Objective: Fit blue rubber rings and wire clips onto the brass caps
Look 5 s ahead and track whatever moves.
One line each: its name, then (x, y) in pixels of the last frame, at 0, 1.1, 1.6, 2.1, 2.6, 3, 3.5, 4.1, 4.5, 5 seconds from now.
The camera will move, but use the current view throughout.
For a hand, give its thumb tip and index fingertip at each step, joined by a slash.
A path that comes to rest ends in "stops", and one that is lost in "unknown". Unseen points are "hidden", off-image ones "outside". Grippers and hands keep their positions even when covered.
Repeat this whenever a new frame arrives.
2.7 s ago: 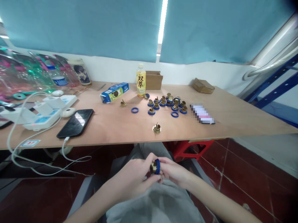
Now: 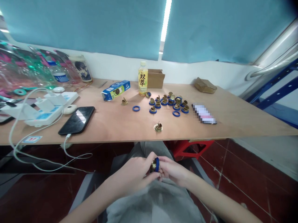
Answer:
brass cap with blue ring: (155, 165) (160, 166) stops
left hand: (156, 174)/(156, 168) (162, 176)/(162, 168) (164, 177)/(164, 169) (164, 178)/(164, 168) (164, 178)/(164, 170) (164, 178)/(165, 167) stops
right hand: (149, 164)/(149, 168) (156, 166)/(153, 164) stops

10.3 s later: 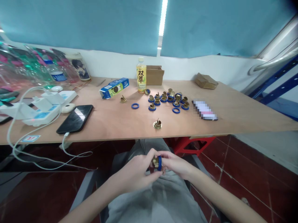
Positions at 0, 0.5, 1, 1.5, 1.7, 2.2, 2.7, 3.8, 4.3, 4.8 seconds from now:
brass cap with blue ring: (157, 163) (158, 162) (157, 163) (157, 163) (157, 162) (154, 163) (156, 164) (158, 161) (152, 156) (152, 158)
left hand: (161, 172)/(162, 164) (162, 172)/(162, 164) (162, 172)/(162, 164) (161, 173)/(162, 164) (162, 172)/(162, 164) (159, 174)/(159, 164) (160, 176)/(159, 165) (160, 172)/(159, 156) (157, 164)/(151, 152) (155, 164)/(149, 153)
right hand: (154, 163)/(150, 163) (154, 163)/(150, 163) (155, 164)/(151, 164) (154, 163)/(151, 163) (154, 163)/(150, 162) (150, 164)/(148, 165) (153, 165)/(153, 167) (159, 161)/(169, 172) (164, 145)/(172, 160) (162, 151)/(170, 162)

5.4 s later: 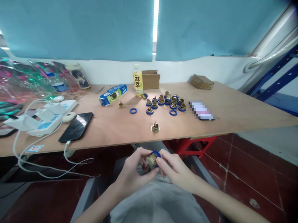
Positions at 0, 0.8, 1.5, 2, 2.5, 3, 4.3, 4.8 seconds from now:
brass cap with blue ring: (153, 160) (171, 120) (170, 120) stops
blue rubber ring: (133, 111) (133, 111) (137, 115) (141, 119) (148, 131) (151, 129) stops
left hand: (155, 167)/(153, 155) (138, 114)/(138, 109) unknown
right hand: (156, 159)/(163, 169) (175, 116)/(173, 122) (163, 120)/(167, 127) (157, 130)/(158, 128) (156, 130)/(156, 124) (155, 134)/(154, 133) stops

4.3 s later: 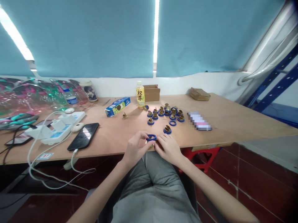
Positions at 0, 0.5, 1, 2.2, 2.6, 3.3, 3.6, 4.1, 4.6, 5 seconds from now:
brass cap: (151, 141) (150, 139) (150, 139) (153, 141) (149, 159) (154, 175) stops
blue rubber ring: (151, 138) (150, 138) (150, 141) (153, 139) (149, 157) (154, 173) stops
left hand: (152, 141)/(148, 140) (151, 142)/(149, 143) (150, 144)/(146, 144) (153, 145)/(147, 145) (150, 164)/(142, 159) (152, 175)/(155, 168) (153, 178)/(154, 173) (150, 180)/(154, 172) (151, 179)/(154, 173) (152, 176)/(154, 172)
right hand: (155, 144)/(154, 143) (155, 144)/(153, 142) (155, 143)/(153, 141) (157, 145)/(152, 137) (155, 163)/(149, 152) (161, 177)/(152, 167) (160, 178)/(151, 169) (160, 180)/(150, 171) (161, 179)/(150, 171) (162, 178)/(151, 170)

